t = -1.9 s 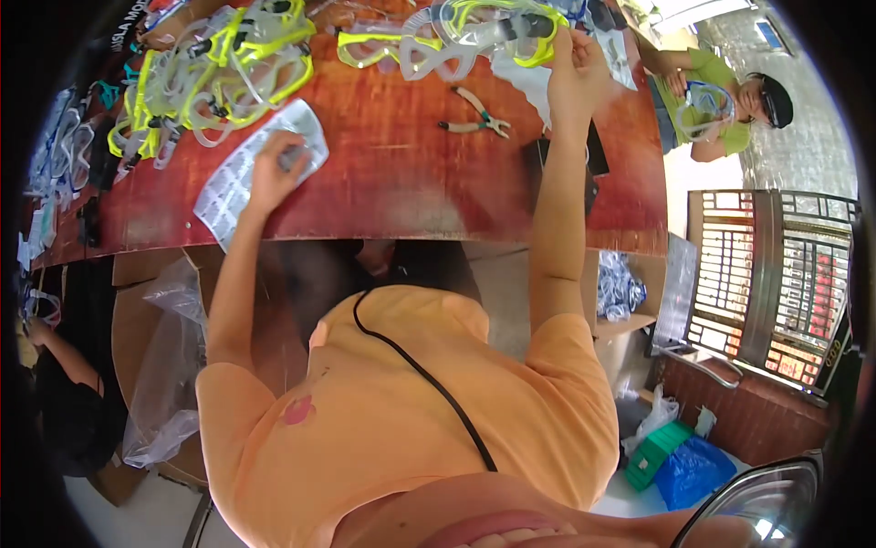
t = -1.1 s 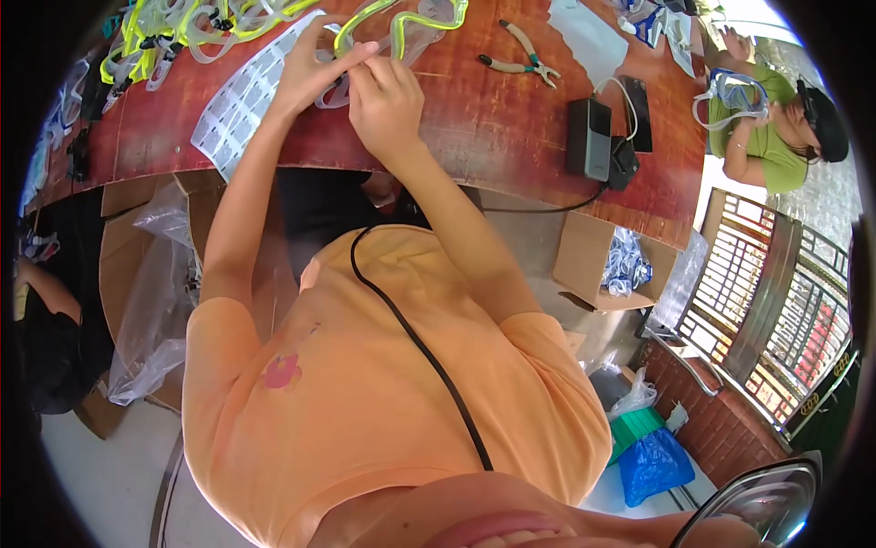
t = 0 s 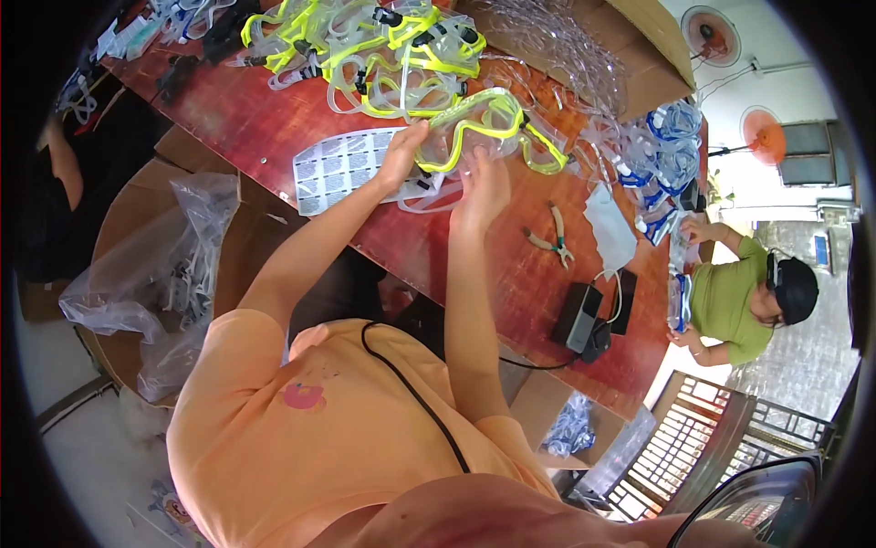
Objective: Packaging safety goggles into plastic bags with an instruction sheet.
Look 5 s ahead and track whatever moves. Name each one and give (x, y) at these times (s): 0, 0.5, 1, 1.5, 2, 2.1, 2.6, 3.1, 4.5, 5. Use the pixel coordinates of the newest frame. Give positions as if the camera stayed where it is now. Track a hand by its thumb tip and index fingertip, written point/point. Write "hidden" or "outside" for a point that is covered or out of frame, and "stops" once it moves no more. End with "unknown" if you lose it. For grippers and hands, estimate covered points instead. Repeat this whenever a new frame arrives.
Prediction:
white sheet of caution labels: (345, 169) (345, 169) (373, 155) (356, 171) (319, 197) (336, 223) (420, 282) (438, 265) (457, 276) (432, 280)
yellow-framed clear goggles: (468, 129) (486, 148) (516, 215) (508, 214) (524, 240) stops
left hand: (422, 127)/(439, 135) (439, 131)/(452, 140) (472, 159)/(480, 152) (370, 194)/(370, 167) (345, 179)/(337, 165) (355, 199)/(347, 191) (464, 281)/(472, 265) (489, 263)/(498, 263) (522, 258)/(514, 266) (501, 262)/(494, 270)
right hand: (481, 155)/(488, 150) (550, 196)/(562, 191) (541, 223)/(549, 214) (538, 220)/(552, 207) (555, 235)/(566, 231) (541, 249)/(553, 245) (513, 288)/(527, 270) (510, 282)/(520, 274) (523, 284)/(531, 281) (504, 283)/(511, 275)

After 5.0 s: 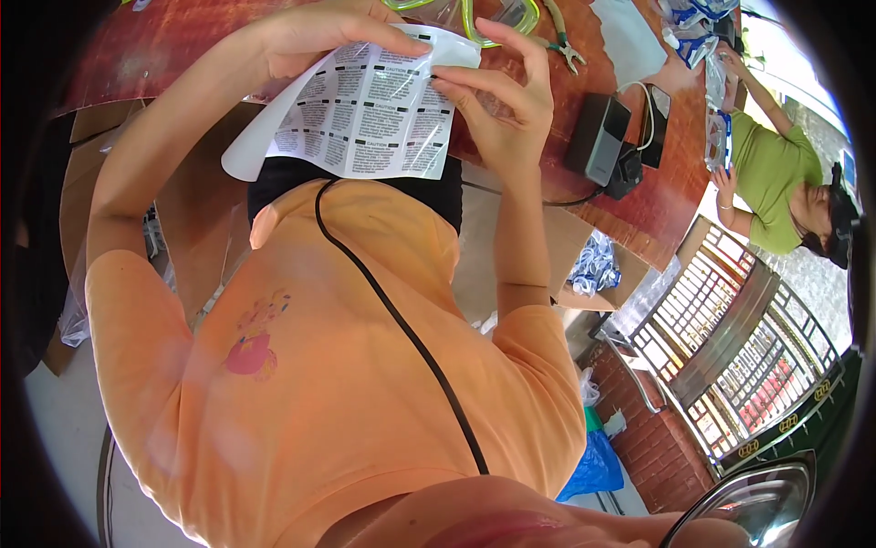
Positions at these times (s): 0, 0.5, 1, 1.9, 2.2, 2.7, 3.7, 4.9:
white sheet of caution labels: (363, 110) (369, 98) (377, 94) (371, 87) (369, 85) (368, 72) (342, 74) (189, 69)
yellow-framed clear goggles: (472, 16) (472, 16) (472, 16) (472, 16) (472, 16) outside outside hidden
left hand: (419, 47)/(418, 66) (415, 64)/(410, 57) (435, 74)/(450, 44) (426, 66)/(446, 36) (426, 64)/(443, 35) (426, 54)/(441, 26) (417, 57)/(427, 29) (224, 18)/outside
right hand: (439, 83)/(444, 64) (457, 94)/(464, 95) (529, 1)/outside outside outside outside outside unknown

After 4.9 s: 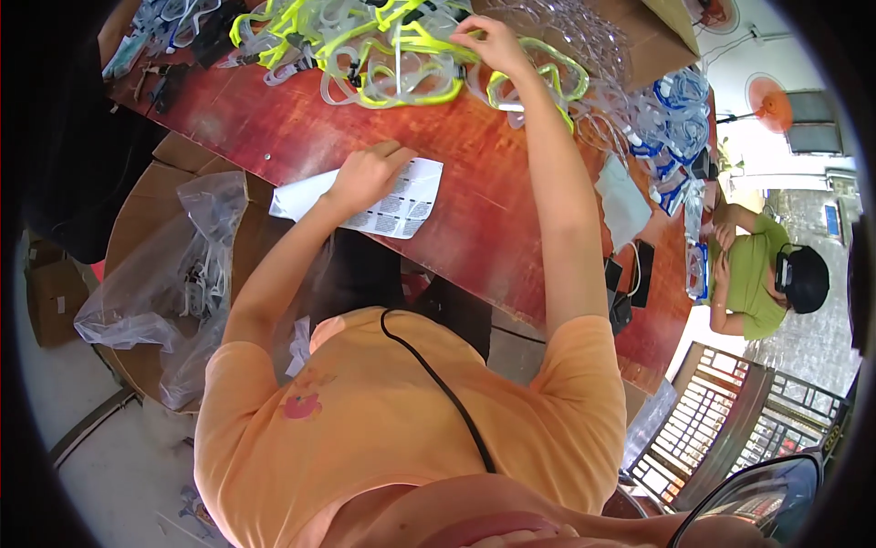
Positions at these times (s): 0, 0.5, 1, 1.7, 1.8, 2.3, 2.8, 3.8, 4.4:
white sheet of caution labels: (367, 196) (373, 169) (386, 179) (419, 230) (435, 229) (463, 250) (463, 264) (456, 274) (453, 273)
yellow-framed clear goggles: (431, 37) outside (587, 92) (519, 186) (517, 213) stops
left hand: (400, 173)/(414, 159) (396, 142)/(401, 132) (414, 148)/(416, 142) (450, 193)/(450, 186) (468, 194)/(466, 186) (496, 194)/(493, 185) (509, 225)/(510, 218) (512, 235)/(511, 228) (508, 235)/(508, 229)
right hand: (452, 40)/(456, 32) outside (607, 58)/(596, 62) (553, 148)/(555, 143) (549, 185)/(555, 179) (501, 257)/(510, 241) (502, 257)/(513, 251) (498, 269)/(505, 262) (494, 270)/(501, 262)

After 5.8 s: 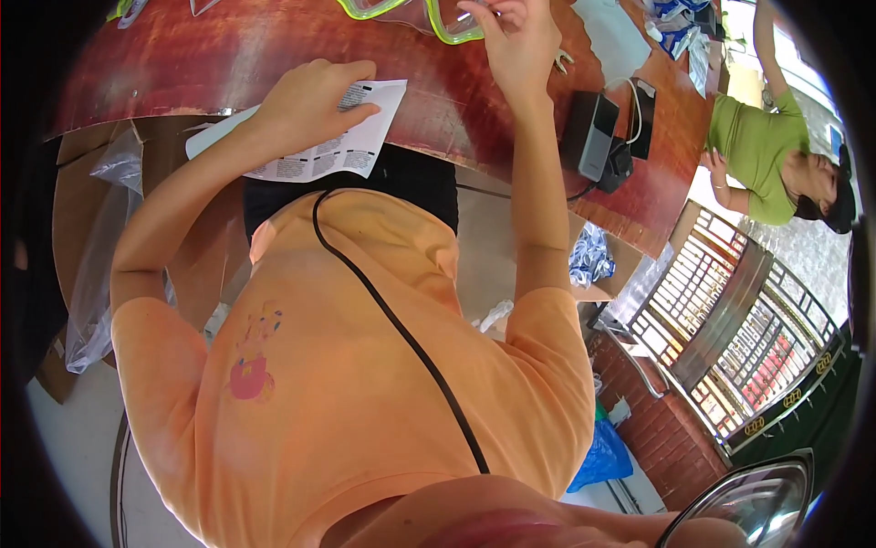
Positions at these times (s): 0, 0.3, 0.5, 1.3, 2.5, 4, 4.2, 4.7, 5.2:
white sheet of caution labels: (318, 134) (323, 139) (318, 141) (316, 139) (342, 78) (333, 52) (308, 84) (259, 135) (334, 79)
yellow-framed clear goggles: (418, 11) (418, 11) (418, 11) (413, 9) outside outside outside outside outside
left hand: (368, 109)/(364, 81) (373, 112)/(371, 85) (368, 112)/(365, 84) (367, 115)/(361, 90) (450, 52)/outside (436, 23)/outside (420, 35)/outside (406, 109)/(471, 2) (452, 32)/outside
right hand: (470, 1)/outside outside outside outside (474, 16)/(491, 15) outside outside (510, 2)/(519, 1) outside

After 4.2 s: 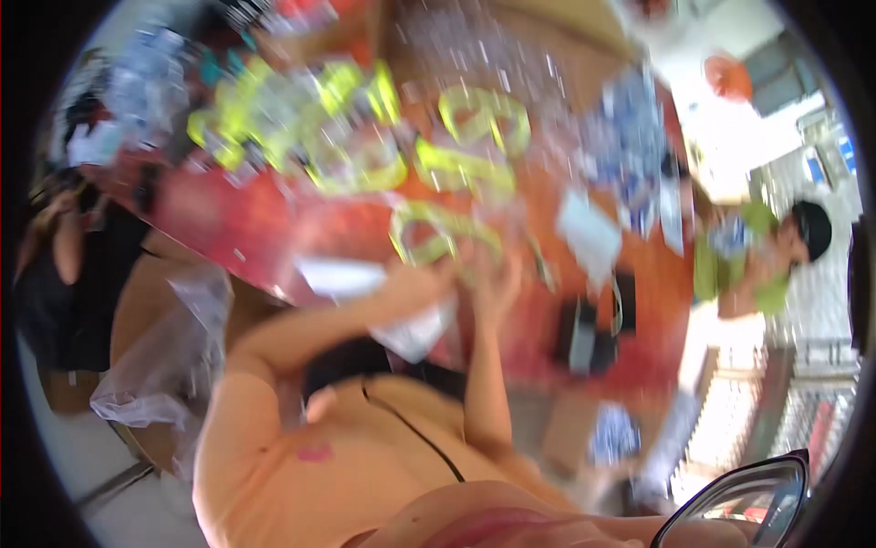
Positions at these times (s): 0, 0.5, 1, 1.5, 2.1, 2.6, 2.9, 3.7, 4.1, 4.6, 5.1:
white sheet of caution labels: (383, 304) (361, 330) (399, 307) (321, 301) (328, 301) (398, 227) (308, 309) (259, 419) (293, 268) (297, 255) (326, 220)
yellow-framed clear goggles: (445, 236) (428, 258) (456, 234) (508, 146) (487, 114) (486, 131) (472, 130) (449, 133) stops
yellow-framed clear goggles: (356, 164) (356, 164) (356, 164) (356, 164) (356, 164) (356, 164) (356, 164) (356, 164) (340, 167) (342, 183) (418, 235)
left hand: (443, 280)/(461, 243) (434, 330)/(461, 280) (459, 281)/(467, 230) (346, 254)/(343, 240) (362, 251)/(354, 236) (423, 176)/(414, 179) (321, 255)/(326, 262) (258, 373)/(250, 368) (317, 210)/(310, 207) (328, 206)/(323, 191) (379, 210)/(386, 213)
right hand: (475, 245)/(494, 233) (482, 270)/(489, 265) (499, 240)/(506, 233) (568, 167)/(573, 153) (529, 122)/(535, 112) (501, 155)/(519, 136) (457, 167)/(477, 143) (496, 150)/(509, 141) (370, 185)/(378, 156) (411, 148)/(410, 127) (443, 232)/(447, 206)

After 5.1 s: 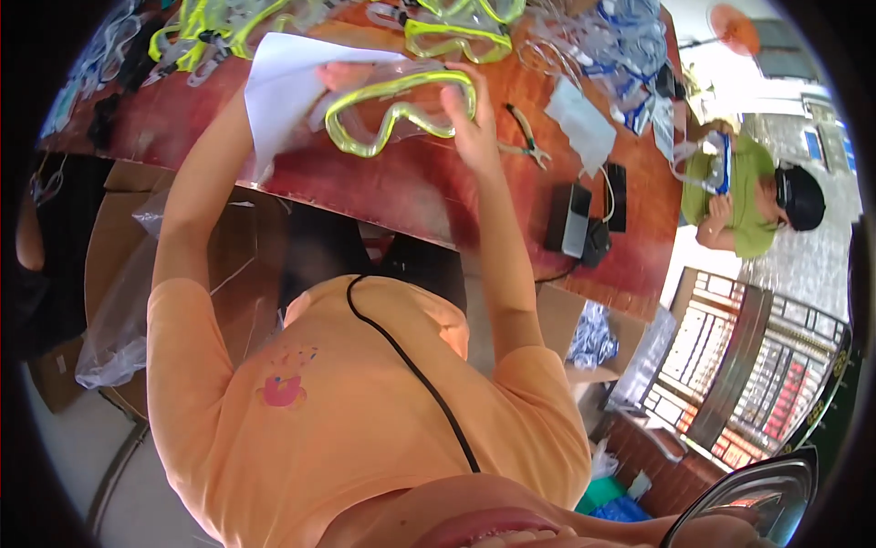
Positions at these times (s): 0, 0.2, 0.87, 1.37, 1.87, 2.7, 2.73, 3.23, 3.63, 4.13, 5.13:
white sheet of caution labels: (294, 89) (301, 115) (331, 188) (390, 230) (397, 191) (394, 190) (395, 190) (388, 195) (387, 201) (386, 207) (387, 259)
yellow-framed clear goggles: (401, 108) (454, 91) (430, 132) (474, 144) stops
left hand: (360, 71)/(368, 75) (369, 74)/(379, 55) (378, 127)/(366, 132) (402, 170)/(384, 178) (415, 171)/(416, 150) (405, 190)/(414, 157) (405, 189)/(415, 156) (412, 185)/(418, 156) (411, 192)/(417, 165) (406, 199)/(416, 160) (404, 267)/(406, 242)
right hand: (437, 89)/(439, 67) (509, 97)/(504, 84) (472, 137)/(488, 120) (439, 226)/(488, 193) (445, 215)/(451, 191) (438, 207)/(437, 180) (438, 207)/(436, 179) (430, 211)/(434, 191) (427, 219)/(434, 203) (427, 222)/(431, 212) (461, 155)/(474, 122)

